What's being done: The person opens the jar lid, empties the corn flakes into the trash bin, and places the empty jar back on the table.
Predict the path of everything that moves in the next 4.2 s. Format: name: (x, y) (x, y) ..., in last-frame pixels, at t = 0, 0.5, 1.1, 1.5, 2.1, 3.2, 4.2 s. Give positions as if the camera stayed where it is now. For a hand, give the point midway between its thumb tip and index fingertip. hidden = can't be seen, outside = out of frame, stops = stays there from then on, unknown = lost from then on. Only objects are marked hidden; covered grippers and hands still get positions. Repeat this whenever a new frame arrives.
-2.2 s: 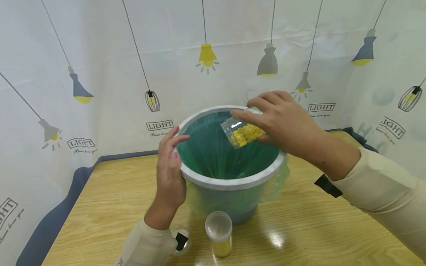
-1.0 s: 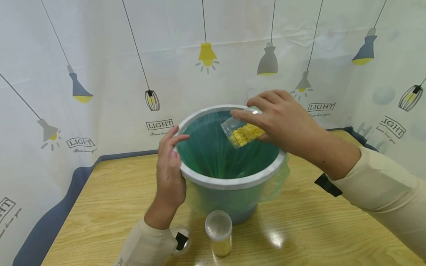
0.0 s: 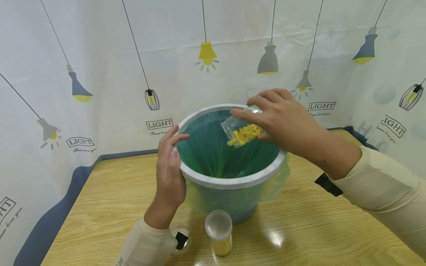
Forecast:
yellow corn flakes: (246, 134) (246, 134) (246, 134) (247, 133) (238, 140) (243, 138) (225, 177)

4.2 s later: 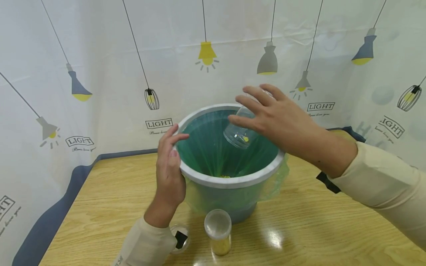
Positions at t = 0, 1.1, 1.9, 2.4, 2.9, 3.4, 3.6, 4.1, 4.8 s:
wide clear plastic jar: (242, 127) (252, 122) (258, 124) (257, 126) (254, 127) (256, 126) (259, 123) (275, 112) (286, 115)
right hand: (246, 127) (258, 119) (263, 119) (262, 122) (262, 122) (262, 120) (264, 119) (279, 114) (287, 116)

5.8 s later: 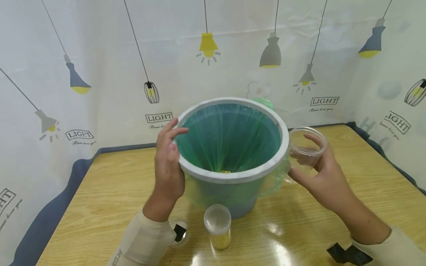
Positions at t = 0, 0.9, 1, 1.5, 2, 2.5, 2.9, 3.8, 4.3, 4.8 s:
wide clear plastic jar: (303, 154) (290, 175) (288, 177) (283, 191) (283, 203) (283, 207) (286, 204) stops
left hand: (183, 138) (184, 138) (183, 138) (184, 138) (184, 138) (183, 136) (177, 136) (248, 234) (234, 223) (230, 220)
right hand: (292, 151) (281, 170) (279, 172) (275, 181) (275, 196) (278, 197) (292, 181) (260, 245) (243, 241) (237, 229)

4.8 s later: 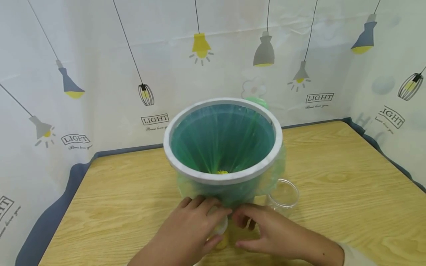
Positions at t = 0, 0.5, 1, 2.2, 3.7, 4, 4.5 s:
small clear jar with yellow flakes: (219, 236) (218, 238) (221, 246) (235, 243) (241, 239) stops
small translucent jar lid: (217, 225) (214, 229) (216, 239) (217, 239) (226, 239) (224, 236) (223, 233)
left hand: (226, 220) (225, 222) (229, 234) (234, 232) (240, 226) (234, 225) (233, 223)
right hand: (233, 228) (230, 229) (231, 235) (230, 236) (234, 231) stops

